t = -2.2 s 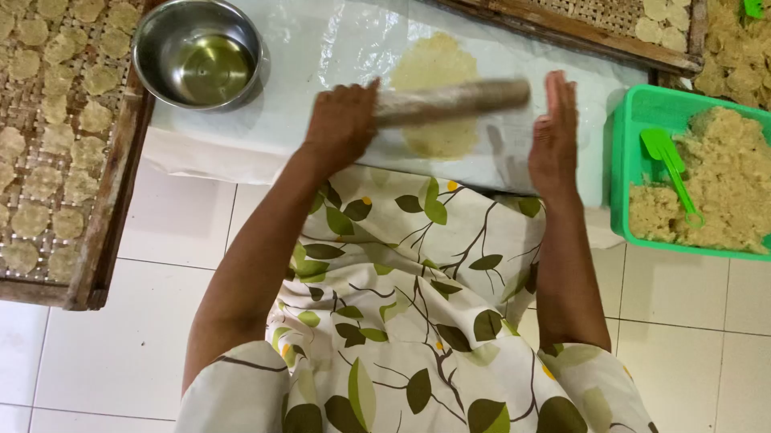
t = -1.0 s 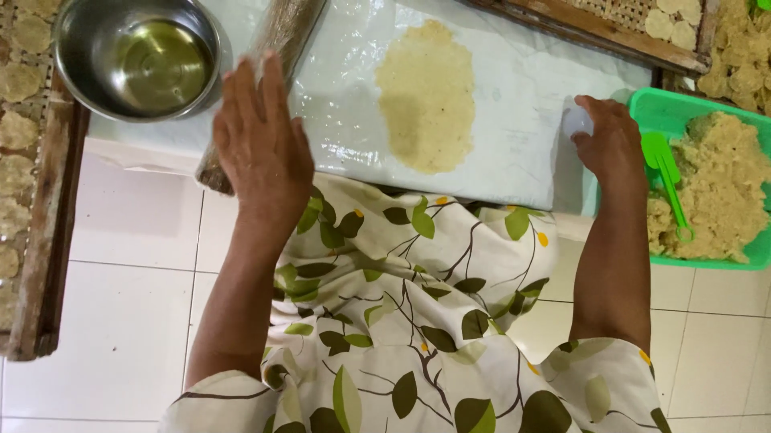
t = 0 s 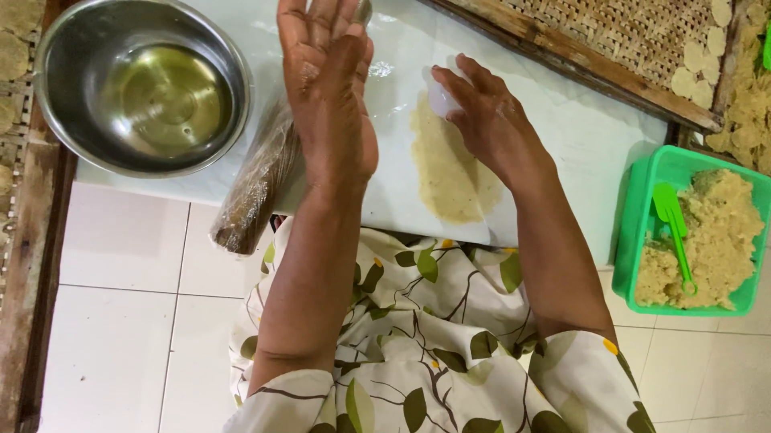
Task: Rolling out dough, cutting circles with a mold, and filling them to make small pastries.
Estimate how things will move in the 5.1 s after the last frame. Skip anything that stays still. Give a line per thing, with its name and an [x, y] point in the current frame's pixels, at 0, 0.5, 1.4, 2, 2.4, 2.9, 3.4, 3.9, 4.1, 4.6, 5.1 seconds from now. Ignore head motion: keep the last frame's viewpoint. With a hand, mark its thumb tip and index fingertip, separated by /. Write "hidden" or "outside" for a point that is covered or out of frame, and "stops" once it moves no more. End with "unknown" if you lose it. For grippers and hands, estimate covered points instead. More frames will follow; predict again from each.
small translucent round plastic mold: [446, 96] [450, 94] [451, 95] [508, 105] [494, 107] [485, 106] [487, 105] [480, 105] [485, 108] [535, 88] [496, 106]
left hand: [360, 41]/outside [374, 47]/outside [383, 46]/outside [378, 52]/outside [396, 49]/outside [398, 41]/outside [395, 43]/outside [400, 41]/outside [402, 48]/outside [403, 51]/outside [393, 47]/outside
right hand: [455, 119]/[438, 71] [454, 108]/[443, 68] [448, 110]/[445, 67] [512, 123]/[510, 77] [501, 124]/[495, 78] [489, 123]/[484, 80] [491, 122]/[484, 80] [487, 122]/[480, 79] [493, 119]/[487, 80] [536, 108]/[547, 60] [498, 126]/[495, 78]

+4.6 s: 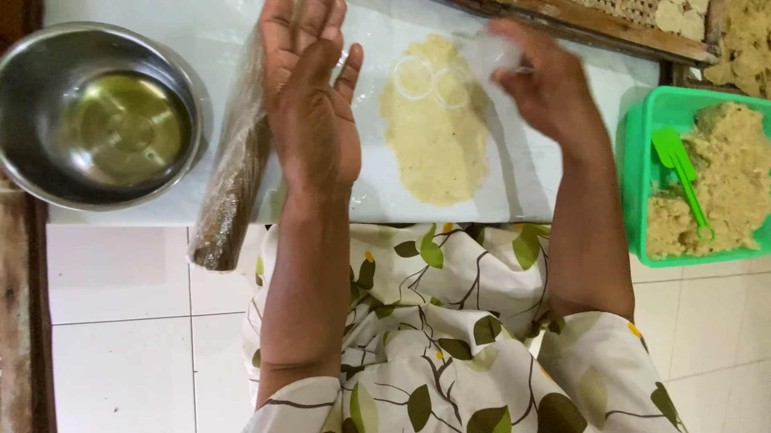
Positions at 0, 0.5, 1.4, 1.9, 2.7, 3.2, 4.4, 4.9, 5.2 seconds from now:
small translucent round plastic mold: [492, 58] [453, 84] [398, 119] [401, 118] [399, 117] [396, 125] [440, 124] stops
left hand: [335, 48]/outside [322, 45]/outside [322, 58]/[299, 12] [329, 54]/outside [328, 54]/outside [334, 54]/outside [329, 58]/outside [319, 46]/[300, 9] [327, 48]/[303, 9]
right hand: [497, 77]/[497, 26] [459, 104]/[446, 55] [411, 136]/[384, 97] [411, 136]/[386, 98] [403, 139]/[387, 95] [415, 142]/[384, 111] [445, 146]/[430, 103] stops

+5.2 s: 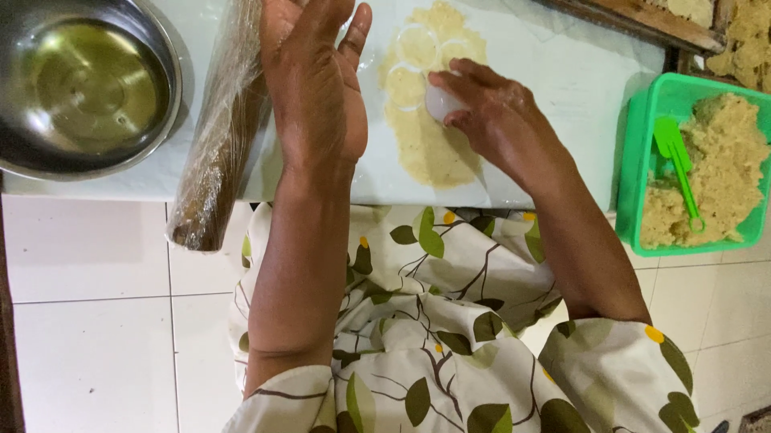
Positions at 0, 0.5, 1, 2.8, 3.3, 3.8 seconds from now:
small translucent round plastic mold: [446, 99] [449, 99] [542, 90] [402, 137] stops
left hand: outside outside [351, 5]/outside unknown
right hand: [448, 121]/[436, 76] [453, 114]/[437, 70] [536, 112]/[548, 57] [413, 152]/[393, 114] [406, 149]/[396, 103] [402, 154]/[393, 105]

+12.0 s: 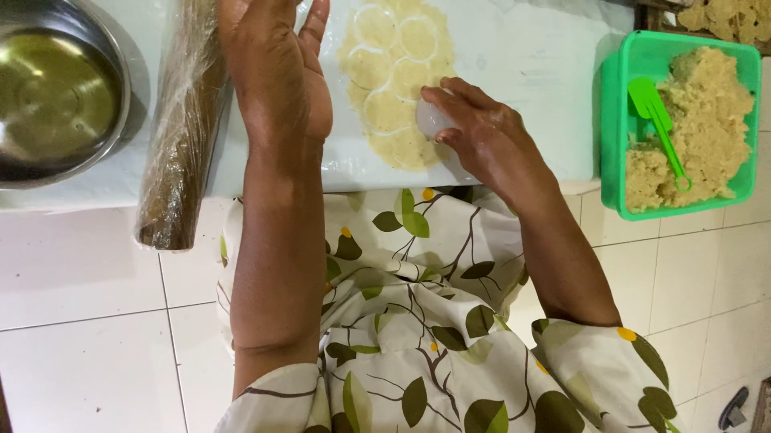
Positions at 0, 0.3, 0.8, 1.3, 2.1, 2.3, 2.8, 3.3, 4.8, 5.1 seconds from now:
small translucent round plastic mold: [437, 115] [438, 115] [530, 61] [448, 70] [443, 67] [443, 67] [446, 67] [531, 48] stops
right hand: [431, 135]/[427, 93] [437, 133]/[426, 89] [532, 77]/[549, 17] [455, 89]/[450, 34] [451, 84]/[443, 31] [452, 83]/[443, 30] [456, 86]/[445, 33] [542, 63]/[542, 10] [453, 68]/[449, 53] [432, 8]/outside

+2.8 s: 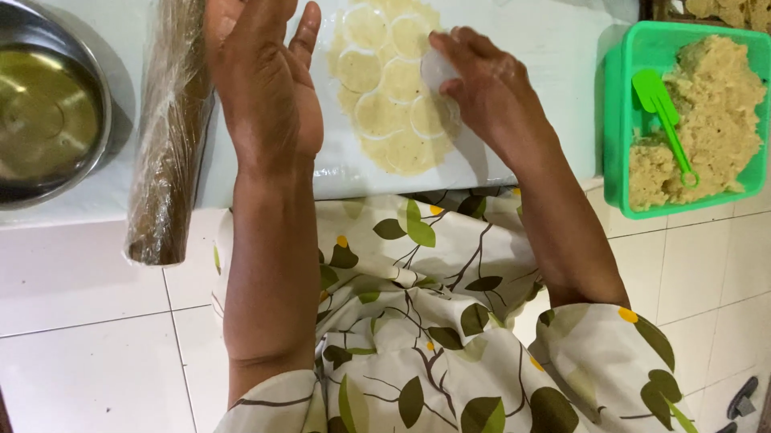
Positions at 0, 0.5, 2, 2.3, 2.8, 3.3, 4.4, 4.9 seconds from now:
small translucent round plastic mold: [442, 67] [530, 45] stops
scrap of yellow dough: hidden hidden hidden [398, 0] [395, 6] [458, 64] [480, 99] [464, 85]
left hand: outside outside outside [298, 1]/outside [305, 3]/outside outside outside outside
right hand: [452, 89]/[438, 36] [541, 62]/[538, 7] [448, 72]/[443, 57] [424, 12]/outside outside [482, 67]/[483, 50] [518, 88]/[499, 80] [500, 56]/[454, 43]

